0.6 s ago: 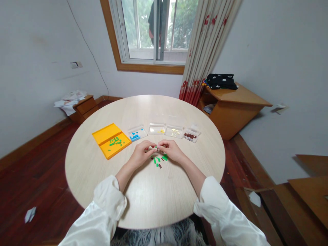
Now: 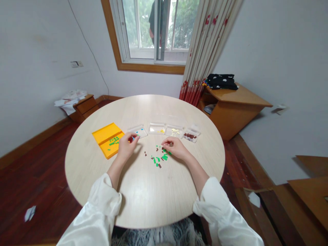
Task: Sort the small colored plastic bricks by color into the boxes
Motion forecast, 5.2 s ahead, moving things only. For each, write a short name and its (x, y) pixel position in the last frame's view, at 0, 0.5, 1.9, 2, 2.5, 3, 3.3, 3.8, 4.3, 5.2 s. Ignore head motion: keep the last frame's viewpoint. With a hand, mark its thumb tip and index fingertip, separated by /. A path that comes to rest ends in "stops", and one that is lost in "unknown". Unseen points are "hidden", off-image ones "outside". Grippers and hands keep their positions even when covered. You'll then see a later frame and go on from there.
small green brick: (165, 151) (164, 151) (156, 147) (154, 147) (151, 145) (116, 138) hidden hidden hidden hidden
left hand: (138, 137)/(138, 138) (111, 137)/(111, 138) (154, 149)/(156, 145) (156, 150)/(158, 148) (151, 145)/(151, 145) (120, 135)/(119, 135) (114, 135)/(114, 134) (117, 134)/(117, 131) (146, 143)/(147, 138) (154, 148)/(153, 149)
right hand: (163, 147)/(161, 147) (164, 152)/(162, 151) (156, 148)/(158, 144) (156, 149)/(158, 145) (159, 144)/(158, 142) (159, 147)/(157, 147) (158, 147)/(155, 147) (159, 146)/(157, 148) (159, 144)/(158, 145) (155, 147)/(154, 150)

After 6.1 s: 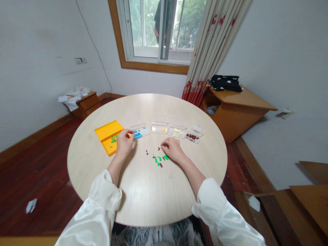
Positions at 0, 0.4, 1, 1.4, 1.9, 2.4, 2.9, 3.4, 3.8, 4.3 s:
left hand: (134, 134)/(134, 135) (123, 132)/(125, 131) (119, 132)/(120, 131) (119, 133)/(121, 131) (119, 133)/(122, 131) (122, 133)/(125, 131) (127, 134)/(130, 133) (157, 150)/(157, 148) (157, 148)/(154, 149) (153, 146)/(153, 148)
right hand: (162, 147)/(161, 147) (162, 145)/(161, 147) (162, 142)/(163, 146) (163, 141)/(164, 148) (163, 141)/(164, 148) (163, 140)/(164, 146) (163, 141)/(162, 145) (157, 144)/(158, 148) (156, 146)/(156, 150) (155, 149)/(154, 151)

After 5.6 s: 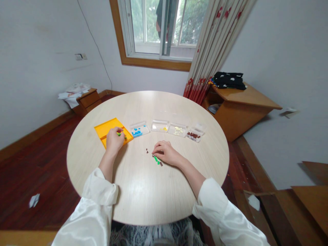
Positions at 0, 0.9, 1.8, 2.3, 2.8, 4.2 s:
small green brick: (153, 154) (155, 148) (154, 147) (141, 134) (122, 134) hidden
small green brick: (156, 159) (156, 159) (156, 159) (156, 159) (155, 156) (158, 145)
left hand: (122, 133)/(123, 132) (147, 140)/(146, 142) (157, 147)/(155, 150) (141, 134)/(140, 137) (125, 131)/(125, 134) (149, 142)/(150, 145)
right hand: (154, 155)/(152, 156) (156, 148)/(155, 149) (155, 147)/(154, 148) (156, 154)/(158, 155) (155, 158)/(156, 157) (157, 146)/(155, 146)

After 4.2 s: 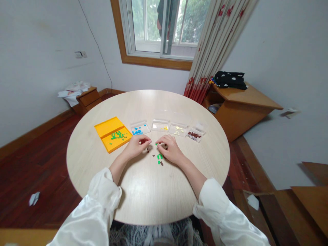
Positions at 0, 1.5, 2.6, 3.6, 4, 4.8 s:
small green brick: (158, 144) (145, 135) (123, 133) hidden hidden hidden
small green brick: (159, 157) (159, 157) (158, 158) (158, 145) (157, 145) (150, 141)
left hand: (150, 141)/(150, 144) (145, 136)/(145, 138) (121, 133)/(122, 133) (132, 131)/(134, 130) (151, 143)/(152, 142) (150, 141)/(150, 142)
right hand: (158, 145)/(155, 145) (159, 148)/(156, 147) (161, 159)/(156, 161) (158, 146)/(156, 146) (158, 145)/(157, 144) (158, 151)/(158, 151)

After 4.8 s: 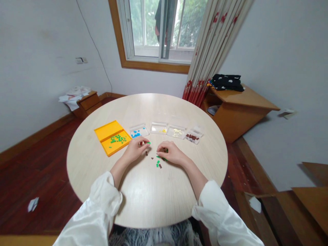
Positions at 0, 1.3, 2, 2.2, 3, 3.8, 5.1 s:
small green brick: (157, 153) (159, 148) (154, 150) (144, 139) hidden hidden hidden
small green brick: (158, 162) (158, 162) (158, 162) (158, 162) (157, 159) (158, 149) hidden
left hand: (148, 144)/(149, 144) (129, 132)/(130, 132) (155, 149)/(154, 154) (144, 139)/(144, 144) (121, 134)/(120, 137) (121, 131)/(123, 132) (128, 132)/(127, 138)
right hand: (156, 153)/(157, 154) (160, 148)/(158, 149) (157, 150)/(156, 150) (158, 158)/(156, 159) (158, 159)/(157, 161) (160, 150)/(157, 150) (165, 160)/(165, 160)

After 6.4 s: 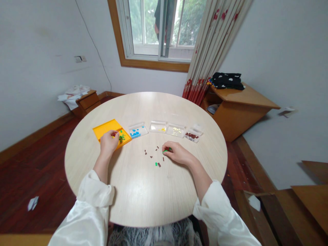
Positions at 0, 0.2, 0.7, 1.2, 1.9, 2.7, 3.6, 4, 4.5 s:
flat green brick: (167, 150) (165, 150) hidden hidden hidden (155, 150) (151, 144) (143, 136) (142, 135)
left hand: (117, 134)/(118, 134) (117, 133)/(118, 133) (119, 132)/(121, 131) (121, 131)/(122, 131) (139, 137)/(138, 139) (156, 151)/(151, 156) (150, 146)/(148, 148) (143, 138)/(140, 140) (142, 138)/(139, 140)
right hand: (166, 153)/(163, 153) (165, 150)/(163, 151) (164, 149)/(161, 150) (163, 149)/(160, 150) (160, 149)/(157, 150) (155, 152)/(155, 151) (160, 147)/(160, 146) (170, 147)/(165, 148) (175, 145)/(170, 147)

